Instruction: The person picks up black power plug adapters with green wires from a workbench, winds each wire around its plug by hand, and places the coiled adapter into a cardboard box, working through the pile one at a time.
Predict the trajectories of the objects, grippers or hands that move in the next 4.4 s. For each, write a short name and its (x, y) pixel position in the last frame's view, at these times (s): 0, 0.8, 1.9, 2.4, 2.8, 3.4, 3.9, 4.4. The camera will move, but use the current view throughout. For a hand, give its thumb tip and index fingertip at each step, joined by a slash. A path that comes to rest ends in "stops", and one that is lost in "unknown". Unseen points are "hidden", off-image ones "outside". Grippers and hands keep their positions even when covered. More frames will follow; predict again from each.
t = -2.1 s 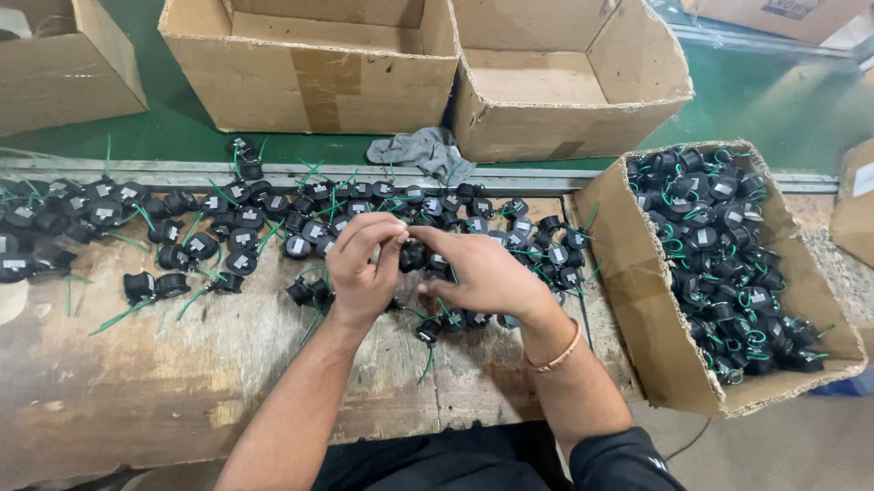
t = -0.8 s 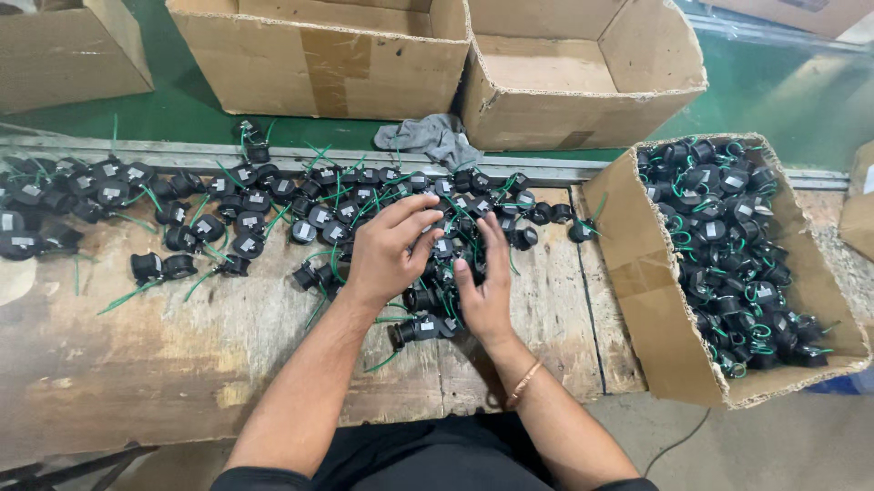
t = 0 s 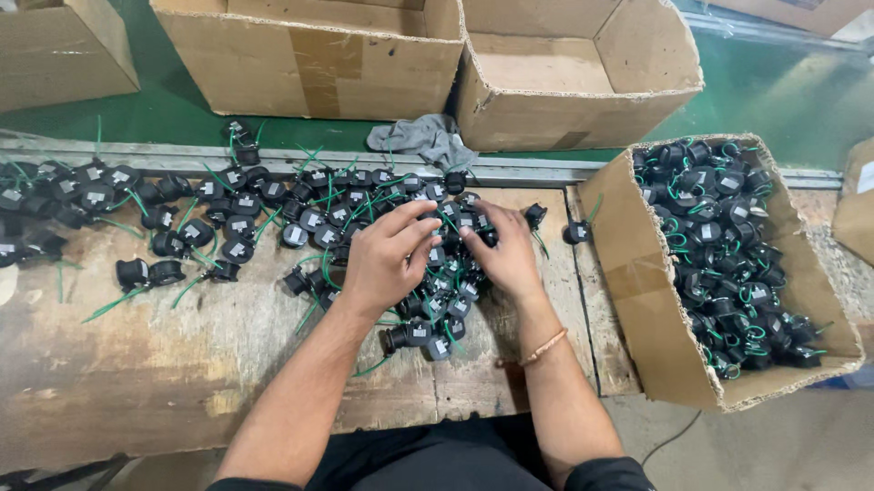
heap of black plug adapters: (451, 276) (442, 297) (452, 330) stops
black plug adapter with green wire: hidden hidden (535, 227) (457, 253) (469, 242) (457, 249) (460, 262) (459, 249)
left hand: (435, 240)/(435, 224) (427, 250)/(425, 234) (433, 241)/(427, 205) (442, 242)/(452, 231) (452, 260)/(454, 243) (416, 224)/(405, 199) (353, 206)/(363, 184) (373, 212)/(373, 175)
right hand: (462, 232)/(474, 202) (493, 271)/(494, 236) (538, 228)/(524, 210) (459, 266)/(450, 239) (458, 255)/(460, 226) (440, 269)/(454, 229) (439, 270)/(434, 258) (439, 257)/(438, 244)

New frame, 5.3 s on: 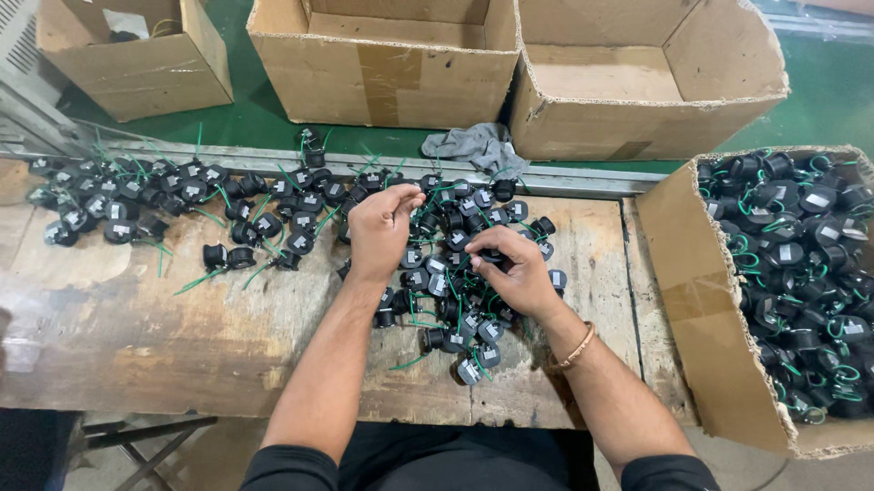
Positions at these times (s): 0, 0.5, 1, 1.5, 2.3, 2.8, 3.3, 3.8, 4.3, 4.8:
black plug adapter with green wire: (494, 255) (489, 247) (486, 245) (480, 248) (481, 269) hidden hidden hidden hidden hidden
black plug adapter with green wire: hidden hidden (443, 249) (448, 251) (458, 265) (479, 257) (487, 255) (486, 256) (463, 267) (488, 244)
left hand: (412, 197)/(415, 185) (433, 215)/(435, 207) (442, 225)/(445, 220) (445, 229)/(449, 223) (452, 237)/(456, 229) (449, 228)/(448, 219) (467, 222)/(460, 204) (476, 246)/(475, 240) (469, 264)/(462, 249) (460, 242)/(454, 222)
right hand: (475, 262)/(473, 251) (472, 252)/(470, 236) (467, 255)/(467, 228) (460, 266)/(461, 226) (451, 277)/(456, 248) (467, 255)/(468, 247) (483, 274)/(482, 239) (477, 277)/(474, 245) (461, 279)/(462, 252) (476, 263)/(484, 232)

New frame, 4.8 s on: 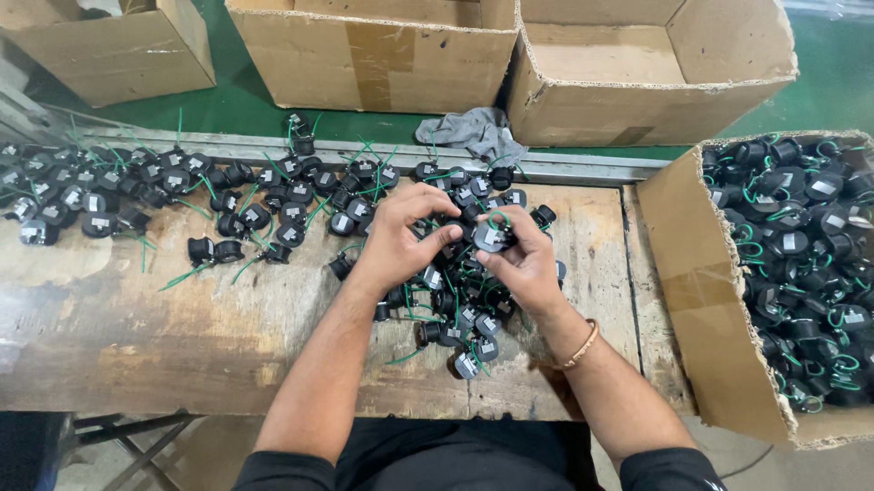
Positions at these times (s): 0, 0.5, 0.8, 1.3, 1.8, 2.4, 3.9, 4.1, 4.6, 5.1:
black plug adapter with green wire: (490, 236) (517, 221) hidden hidden hidden hidden hidden hidden hidden hidden
black plug adapter with green wire: hidden (451, 248) (479, 243) (494, 247) (478, 259) (524, 244) (505, 270) (523, 263) (563, 238) (511, 259)
black plug adapter with green wire: hidden hidden hidden hidden hidden (431, 269) (478, 252) (498, 244) (543, 215) (484, 245)
bunch of black plug adapters: hidden hidden hidden hidden hidden hidden hidden hidden (534, 228) (480, 255)
left hand: (461, 234)/(454, 213) (457, 241)/(462, 236) (448, 225)/(460, 222) (463, 241)/(477, 232) (479, 254)/(457, 239) (418, 283)/(432, 273) (467, 234)/(456, 224) (452, 229)/(460, 214) (453, 207)/(455, 195) (460, 225)/(458, 211)
right hand: (478, 257)/(486, 223) (495, 236)/(512, 187) (473, 277)/(474, 226) (471, 259)/(482, 227) (460, 266)/(472, 239) (484, 237)/(513, 231) (467, 267)/(479, 235) (477, 260)/(493, 229) (535, 233)/(531, 202) (476, 272)/(473, 231)

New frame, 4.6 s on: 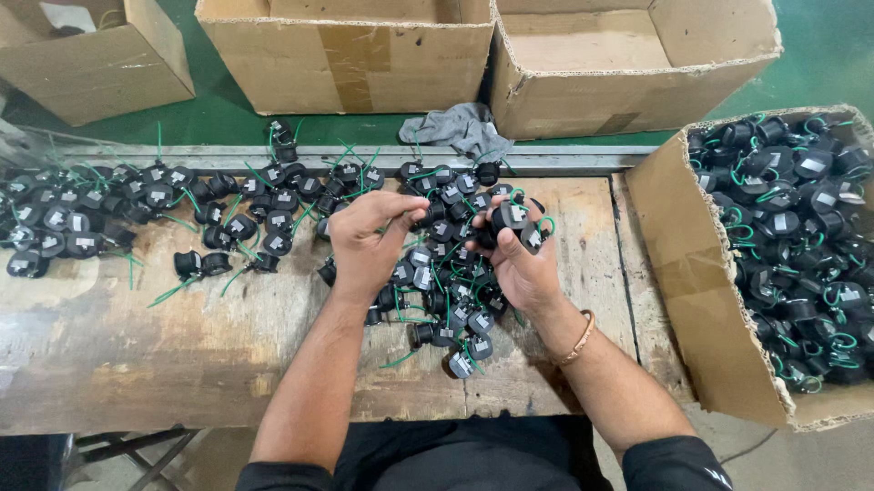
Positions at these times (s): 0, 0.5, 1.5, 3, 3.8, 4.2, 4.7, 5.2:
black plug adapter with green wire: (531, 237) (481, 262) (516, 245) (509, 240) (534, 240) hidden hidden hidden
black plug adapter with green wire: (511, 215) (454, 249) (499, 227) (498, 215) (522, 213) hidden hidden hidden
bunch of black plug adapters: (503, 229) (449, 260) (485, 236) (481, 230) (504, 223) (581, 197) (769, 219) outside
left hand: (419, 213)/(418, 201) (425, 231)/(422, 218) (435, 249)/(408, 240) (441, 242)/(441, 224) (460, 236)/(438, 231) (457, 248)/(446, 231) (453, 251)/(445, 233) (466, 256)/(458, 238)
right hand: (502, 234)/(499, 203) (447, 276)/(443, 235) (479, 249)/(485, 217) (477, 242)/(487, 203) (492, 247)/(513, 200) (580, 206)/(601, 173) (807, 228)/(823, 199) outside

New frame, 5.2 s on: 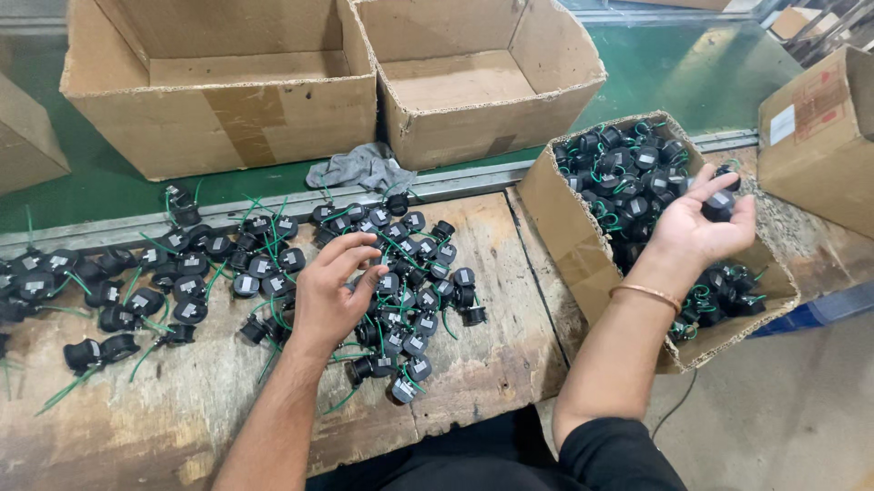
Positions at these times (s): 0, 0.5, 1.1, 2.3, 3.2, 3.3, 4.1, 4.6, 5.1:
black plug adapter with green wire: hidden hidden hidden hidden (381, 294) (391, 277) (383, 271) (474, 217) (472, 217)
left hand: (384, 268)/(374, 253) (379, 283)/(368, 269) (393, 273)/(383, 258) (410, 216)/(411, 210) (344, 266)/(340, 258) (355, 269)/(357, 260) (387, 250)/(361, 214) (333, 246)/(320, 218) (329, 219)/(328, 211)
right hand: (751, 193)/(740, 182) (779, 227)/(801, 198) (780, 419)/(749, 376) (644, 299)/(665, 266) (385, 323)/(351, 235) (384, 313)/(356, 229) (377, 290)/(376, 208) (444, 216)/(440, 178) (438, 223)/(432, 181)

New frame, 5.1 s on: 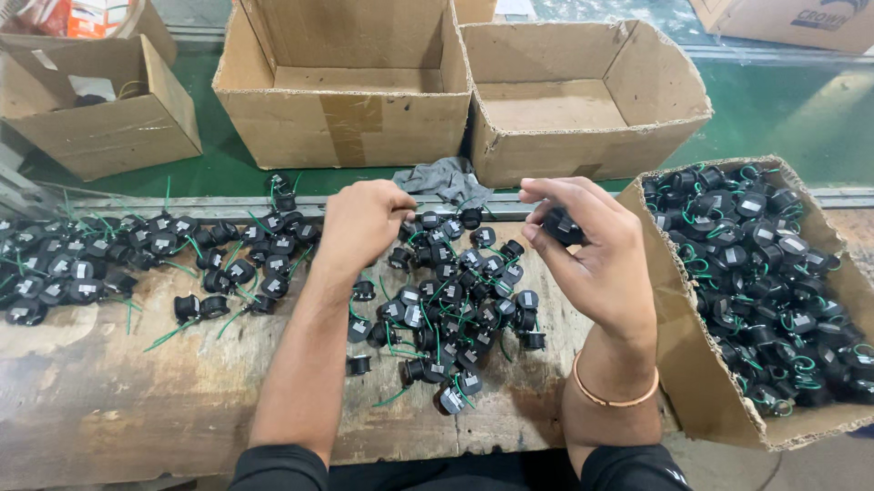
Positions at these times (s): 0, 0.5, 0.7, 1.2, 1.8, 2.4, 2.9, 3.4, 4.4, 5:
black plug adapter with green wire: (563, 225) (481, 273) (487, 261) (494, 253) (668, 181) hidden hidden hidden hidden hidden
black plug adapter with green wire: hidden (449, 268) (454, 264) (463, 248) (698, 168) (803, 230) hidden hidden hidden hidden
black plug adapter with green wire: hidden hidden hidden hidden hidden hidden (445, 252) (450, 247) (507, 209) (502, 216)
left hand: (411, 214)/(412, 207) (447, 228)/(452, 221) (440, 244)/(455, 232) (469, 236)/(441, 229) (375, 227)/(363, 190) (377, 216)/(378, 213) (441, 221)/(454, 216) (442, 242)/(448, 226) (384, 234)/(379, 192) (430, 203)/(427, 156)
right hand: (525, 227)/(528, 184) (444, 305)/(437, 253) (450, 294)/(444, 237) (458, 257)/(463, 218) (693, 163)/(731, 125) (844, 218)/(828, 187) (547, 229)/(596, 120) (439, 269)/(434, 239) (479, 223)/(490, 170) (471, 237)/(473, 174)

